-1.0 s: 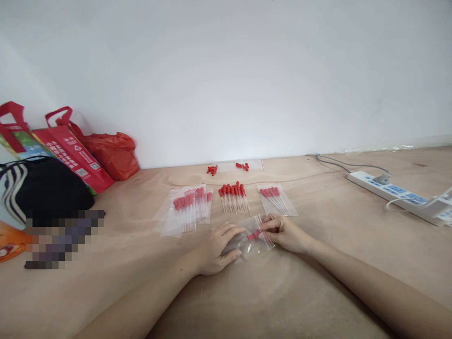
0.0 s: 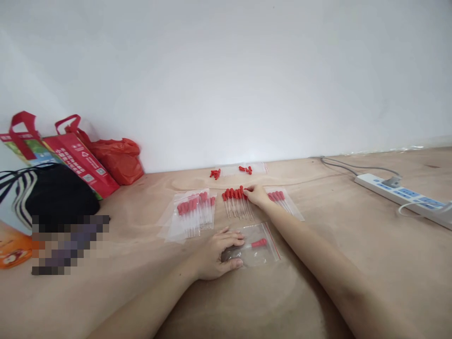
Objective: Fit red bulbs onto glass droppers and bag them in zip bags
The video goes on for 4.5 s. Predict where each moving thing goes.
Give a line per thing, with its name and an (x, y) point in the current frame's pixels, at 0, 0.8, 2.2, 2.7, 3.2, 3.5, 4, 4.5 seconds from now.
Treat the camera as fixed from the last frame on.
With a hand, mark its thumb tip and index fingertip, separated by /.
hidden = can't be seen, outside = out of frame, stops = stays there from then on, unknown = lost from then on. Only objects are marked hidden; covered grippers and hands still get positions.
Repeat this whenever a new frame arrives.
glass dropper with red bulb: (248, 200) (281, 220) (250, 247) stops
glass dropper with red bulb: hidden hidden hidden (286, 213) (262, 234) (253, 236) (249, 241) (249, 242)
left hand: (242, 266)/(247, 246) (243, 263)/(247, 235) (242, 265)/(247, 244) (242, 264)/(249, 240) stops
right hand: (243, 190)/(244, 193) (288, 203)/(291, 205) unknown

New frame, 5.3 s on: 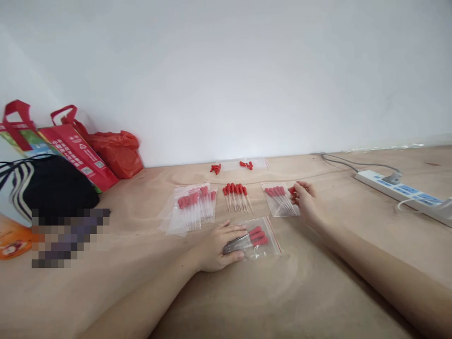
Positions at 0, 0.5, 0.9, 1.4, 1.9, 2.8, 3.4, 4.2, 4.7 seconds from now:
glass dropper with red bulb: (288, 197) (282, 210) (282, 217) (258, 227) (249, 232) stops
glass dropper with red bulb: hidden hidden hidden hidden (247, 197) (259, 193) (276, 212) (255, 226) (247, 229)
right hand: (293, 184)/(296, 185) (291, 200)/(293, 201) (289, 205)/(292, 207) (269, 220)/(271, 220) (268, 214)/(266, 218) (254, 189)/(254, 179) (282, 203)/(284, 201) (265, 222)/(264, 221) (265, 227)/(258, 229)

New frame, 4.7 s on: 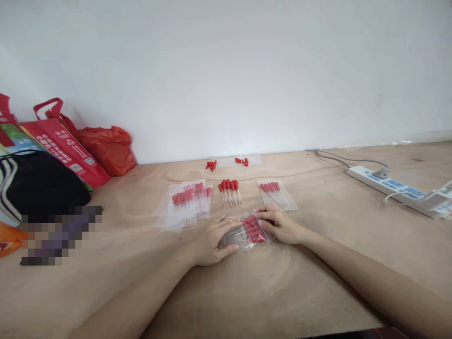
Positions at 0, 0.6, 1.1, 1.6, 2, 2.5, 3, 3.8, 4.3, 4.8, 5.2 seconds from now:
clear zip bag: (244, 232) (253, 212) (265, 196) (269, 190) stops
clear zip bag: hidden hidden (166, 208) (176, 183) (239, 241) (244, 239) (246, 236) (249, 235) (250, 233) stops
glass dropper with red bulb: hidden hidden hidden hidden hidden (240, 192) (270, 195) (268, 217) (258, 226) (250, 235) (251, 234)
left hand: (237, 248)/(245, 225) (207, 206)/(207, 201) (166, 202)/(159, 206) (175, 184)/(165, 179) (226, 226)/(230, 214) (242, 263)/(249, 233) (236, 249)/(248, 234) (235, 248)/(243, 224) (238, 251)/(242, 224) (238, 251)/(242, 227) (238, 253)/(241, 238)
right hand: (259, 222)/(252, 225) (268, 198)/(257, 193) (263, 179)/(255, 176) (265, 209)/(258, 207) (269, 203)/(262, 201) (237, 191)/(240, 183) (267, 193)/(273, 175) (276, 211)/(276, 208) (268, 225)/(266, 225) (264, 234)/(259, 233) (254, 188)/(255, 185)

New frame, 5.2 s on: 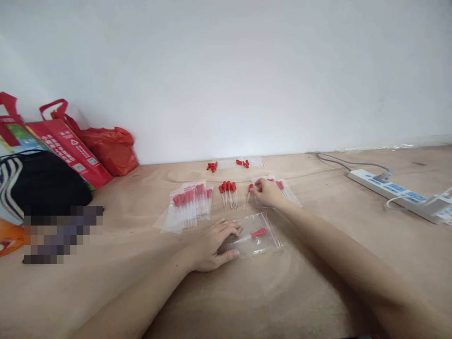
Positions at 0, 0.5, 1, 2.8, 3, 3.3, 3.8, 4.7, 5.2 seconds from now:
glass dropper with red bulb: (249, 194) (258, 186) (284, 206) (250, 233) stops
glass dropper with red bulb: hidden hidden (236, 193) (235, 194) (249, 193) (275, 193) (275, 207) (249, 227) (248, 232)
right hand: (254, 190)/(255, 187) (259, 183)/(258, 178) (287, 197)/(290, 193) (232, 193)/(234, 191) unknown

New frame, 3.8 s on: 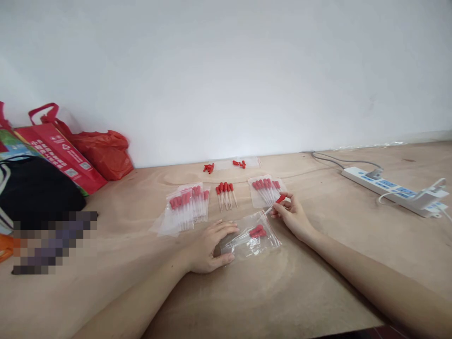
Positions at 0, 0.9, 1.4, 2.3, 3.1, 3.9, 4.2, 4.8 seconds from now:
glass dropper with red bulb: (272, 207) (247, 228) (246, 233) (246, 233) (246, 233) (246, 233) hidden hidden
glass dropper with red bulb: hidden (232, 194) (232, 194) (246, 189) (279, 200) (259, 219) (249, 226) (245, 229)
right hand: (273, 203)/(279, 196) (258, 222)/(255, 223) (266, 219)/(262, 211) (242, 188)/(242, 179) (278, 198)/(285, 194) (269, 208)/(268, 207) (261, 219)/(261, 214) (255, 217)/(258, 211)

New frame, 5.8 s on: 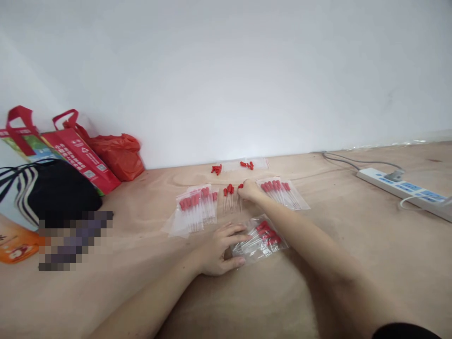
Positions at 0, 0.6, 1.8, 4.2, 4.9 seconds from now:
clear zip bag: (258, 239) (260, 237) (257, 237) (267, 198) (267, 198)
clear zip bag: hidden hidden (178, 221) (188, 213) (231, 229)
glass dropper with red bulb: (260, 199) (291, 204) (264, 229) hidden hidden
glass dropper with red bulb: hidden (239, 196) (239, 196) (234, 197) (274, 190)
left hand: (244, 264)/(254, 240) (244, 261)/(255, 242) (244, 259)/(251, 226) (173, 201)/(176, 195) (218, 213)/(219, 211)

